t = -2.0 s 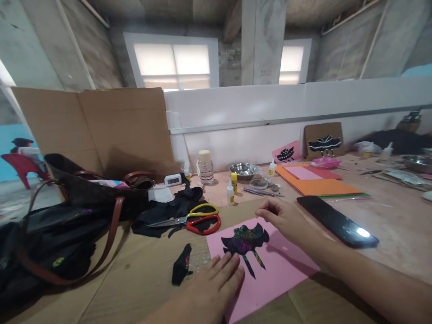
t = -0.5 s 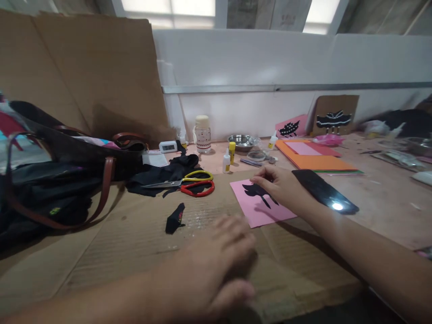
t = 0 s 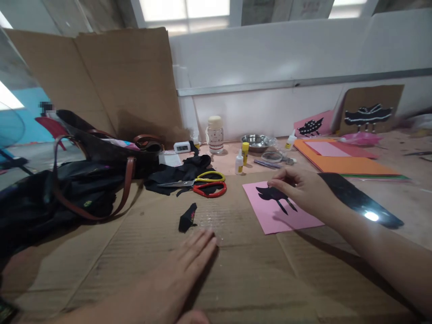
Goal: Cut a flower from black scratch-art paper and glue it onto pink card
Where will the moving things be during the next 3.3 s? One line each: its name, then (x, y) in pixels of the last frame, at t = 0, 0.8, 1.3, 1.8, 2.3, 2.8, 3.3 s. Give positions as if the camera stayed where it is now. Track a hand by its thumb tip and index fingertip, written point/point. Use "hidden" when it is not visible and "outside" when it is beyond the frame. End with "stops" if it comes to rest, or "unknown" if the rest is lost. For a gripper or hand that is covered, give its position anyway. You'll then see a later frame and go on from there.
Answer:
pink card with black flower cutout: (281, 205) (286, 206) (289, 205) (288, 199) (285, 196) stops
left hand: outside/(219, 242) (248, 310)/(272, 298) (252, 308)/(272, 298) outside/(270, 296) (245, 296)/(261, 292) (247, 298)/(262, 297) (212, 236)/(220, 231)
right hand: (267, 178)/(274, 186) (258, 188)/(260, 194) (256, 184)/(258, 191) (251, 193)/(254, 201) (217, 224)/(216, 219) (230, 209)/(232, 216) (230, 221)/(235, 235)

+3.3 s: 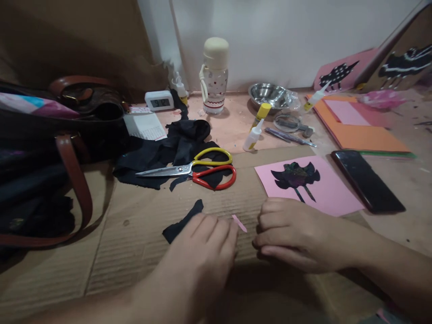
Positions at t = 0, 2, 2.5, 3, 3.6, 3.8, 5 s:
left hand: (230, 250)/(236, 238) (233, 241)/(235, 211) (232, 236)/(234, 215) (229, 230)/(236, 215) (226, 234)/(239, 220) (225, 235)/(240, 218) (232, 215)/(237, 213)
right hand: (259, 245)/(260, 251) (266, 248)/(294, 262) unknown

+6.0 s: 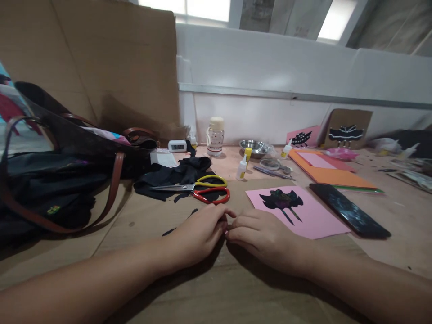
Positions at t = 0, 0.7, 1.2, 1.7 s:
left hand: (226, 223)/(234, 220) (227, 226)/(233, 215) (222, 217)/(230, 212) unknown
right hand: (233, 234)/(231, 242) (224, 244)/(231, 248) (233, 233)/(236, 242) (237, 229)/(234, 236)

